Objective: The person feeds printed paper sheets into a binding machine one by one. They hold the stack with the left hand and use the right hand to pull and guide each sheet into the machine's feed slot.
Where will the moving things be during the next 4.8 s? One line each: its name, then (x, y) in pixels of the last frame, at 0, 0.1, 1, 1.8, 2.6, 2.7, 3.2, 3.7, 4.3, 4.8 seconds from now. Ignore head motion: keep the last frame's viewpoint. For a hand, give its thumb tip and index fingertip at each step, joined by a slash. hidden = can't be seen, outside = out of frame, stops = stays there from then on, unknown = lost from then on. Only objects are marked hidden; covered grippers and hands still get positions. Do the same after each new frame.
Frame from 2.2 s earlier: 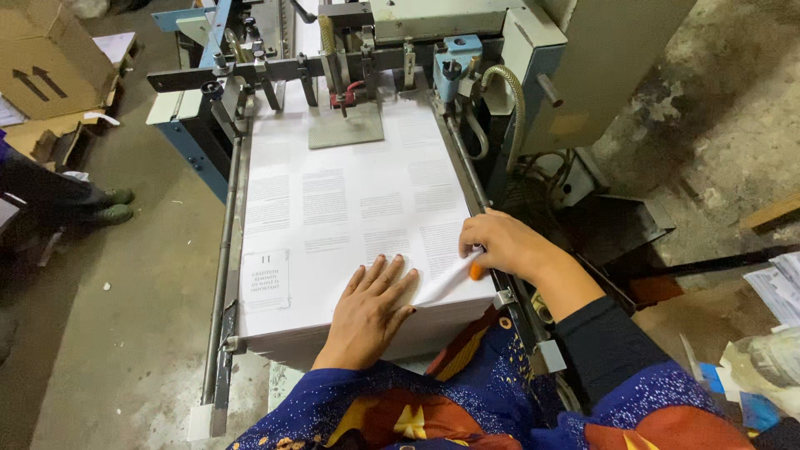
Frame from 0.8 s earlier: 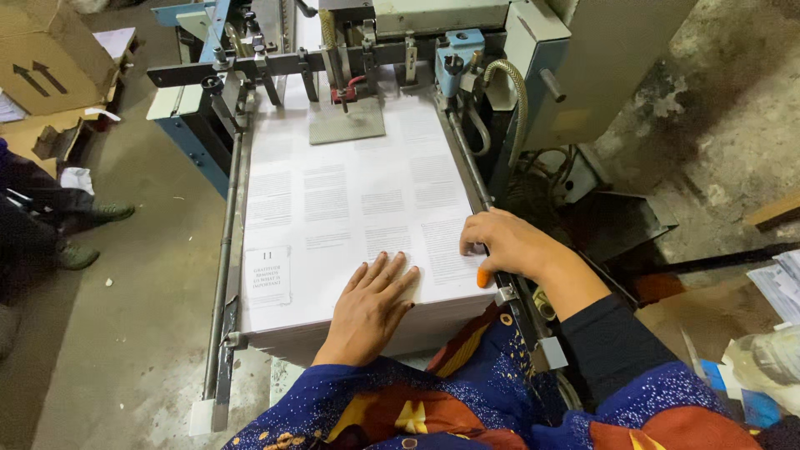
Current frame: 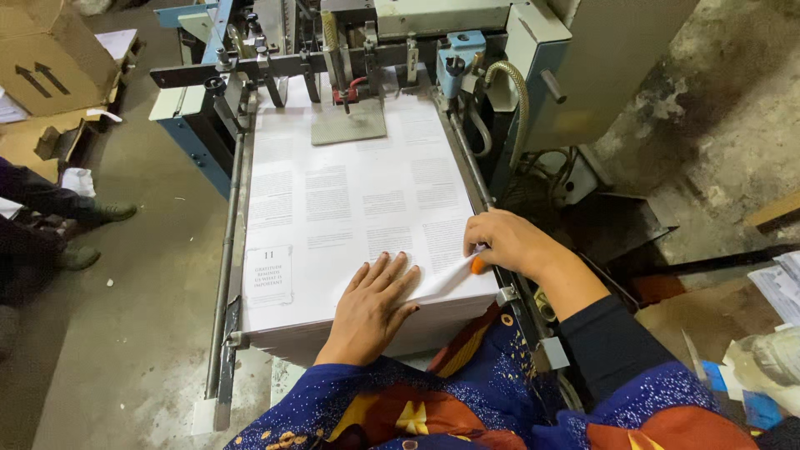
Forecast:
right hand: (471, 273)/(473, 257) (471, 268)/(473, 257) (477, 272)/(474, 258) (479, 284)/(472, 256) (479, 292)/(465, 255) (473, 283)/(472, 255) (481, 295)/(469, 258) (472, 273)/(473, 257) (469, 267)/(470, 256) (477, 290)/(470, 256)

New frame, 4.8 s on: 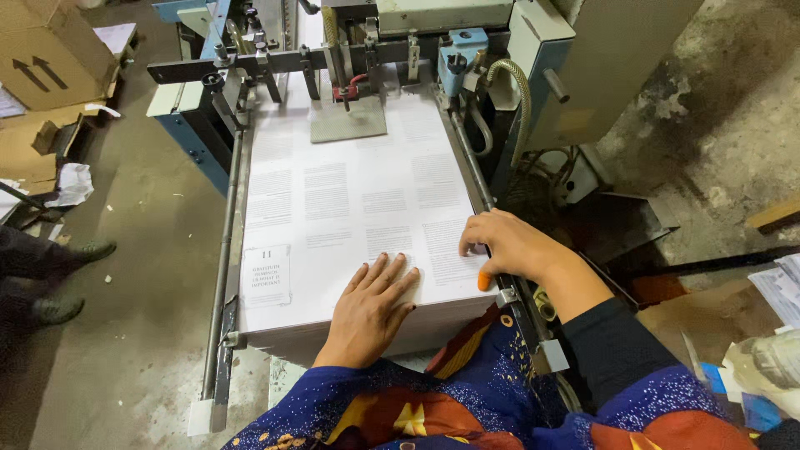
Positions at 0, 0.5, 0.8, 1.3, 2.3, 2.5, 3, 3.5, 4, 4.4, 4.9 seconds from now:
right hand: (477, 292)/(470, 256) (477, 291)/(470, 259) (473, 288)/(470, 258) (479, 296)/(474, 257) (467, 276)/(469, 255) (471, 279)/(473, 257) (472, 280)/(471, 258) (478, 290)/(474, 260) (481, 293)/(471, 260) (470, 272)/(472, 257) (476, 291)/(472, 258)

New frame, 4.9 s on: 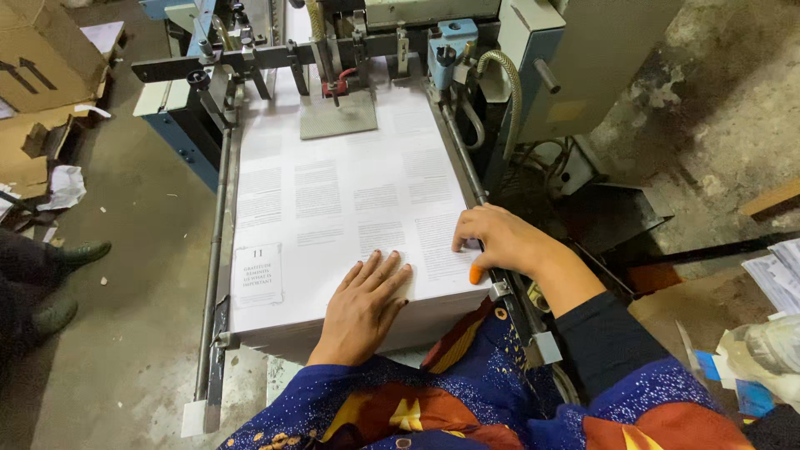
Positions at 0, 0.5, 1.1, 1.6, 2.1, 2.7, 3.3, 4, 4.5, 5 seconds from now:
left hand: (404, 300)/(411, 268) (404, 300)/(411, 268) (407, 302)/(412, 267) (405, 300)/(412, 266) (410, 303)/(412, 268) (405, 299)/(414, 267) (406, 301)/(414, 267) (401, 296)/(409, 263) (399, 294)/(409, 265) (396, 294)/(401, 255)
right hand: (469, 286)/(465, 252) (473, 286)/(464, 254) (468, 281)/(466, 255) (464, 273)/(466, 253) (463, 262)/(465, 252) (471, 285)/(466, 254) (474, 282)/(453, 254) (467, 264)/(460, 254) (474, 273)/(461, 252) (474, 274)/(454, 251)

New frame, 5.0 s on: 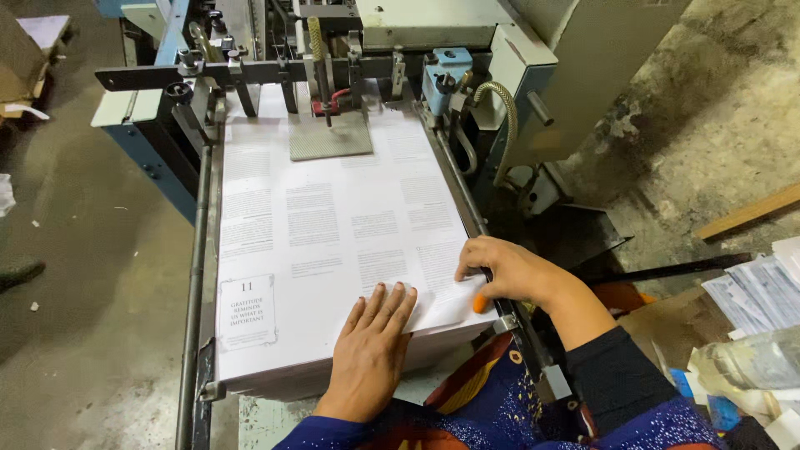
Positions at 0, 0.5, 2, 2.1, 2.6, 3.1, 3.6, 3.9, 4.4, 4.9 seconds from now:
left hand: (406, 332)/(413, 291) (414, 335)/(419, 298) (414, 332)/(419, 296) (414, 331)/(418, 294) (426, 339)/(421, 298) (415, 333)/(419, 295) (422, 336)/(422, 298) (416, 334)/(418, 294) (423, 338)/(420, 300) (416, 334)/(418, 299)

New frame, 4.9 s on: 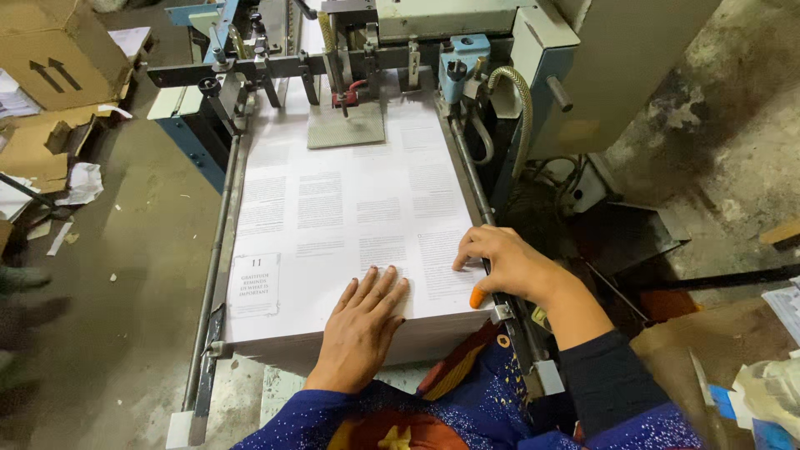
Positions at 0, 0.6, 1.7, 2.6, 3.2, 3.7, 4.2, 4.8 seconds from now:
right hand: (474, 305)/(457, 273) (472, 306)/(457, 274) (475, 305)/(458, 273) (473, 302)/(460, 274) (476, 308)/(459, 271) (467, 289)/(463, 276) (470, 299)/(461, 277) (476, 313)/(459, 275)

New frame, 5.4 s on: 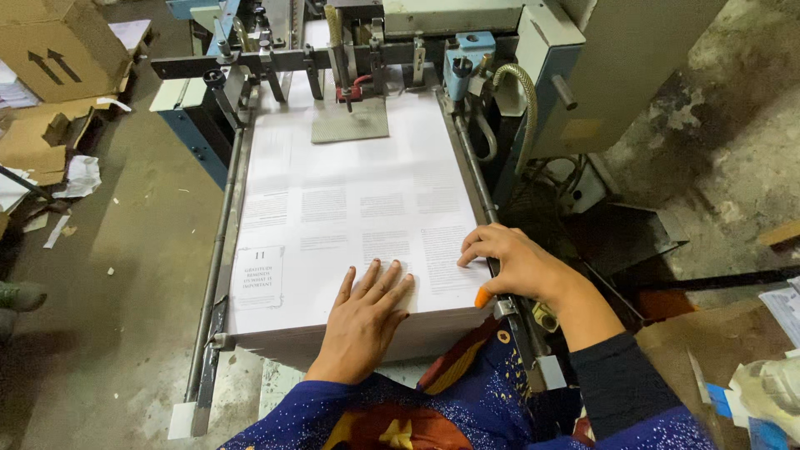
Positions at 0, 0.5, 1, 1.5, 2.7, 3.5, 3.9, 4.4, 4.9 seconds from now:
printed paper sheet: hidden (354, 207) (345, 92) stops
left hand: (407, 312)/(411, 277) (407, 311)/(412, 278) (407, 311)/(411, 278) (405, 313)/(410, 280) (403, 313)/(405, 281) (309, 172)/(316, 143) (314, 149)/(316, 148) (308, 150)/(316, 155) (305, 158)/(319, 154)
right hand: (479, 304)/(462, 269) (472, 287)/(465, 273) (478, 302)/(462, 269) (470, 293)/(464, 277) (405, 359)/(409, 306) (431, 328)/(411, 303) (408, 346)/(412, 303) (409, 343)/(412, 300) (432, 327)/(412, 301)

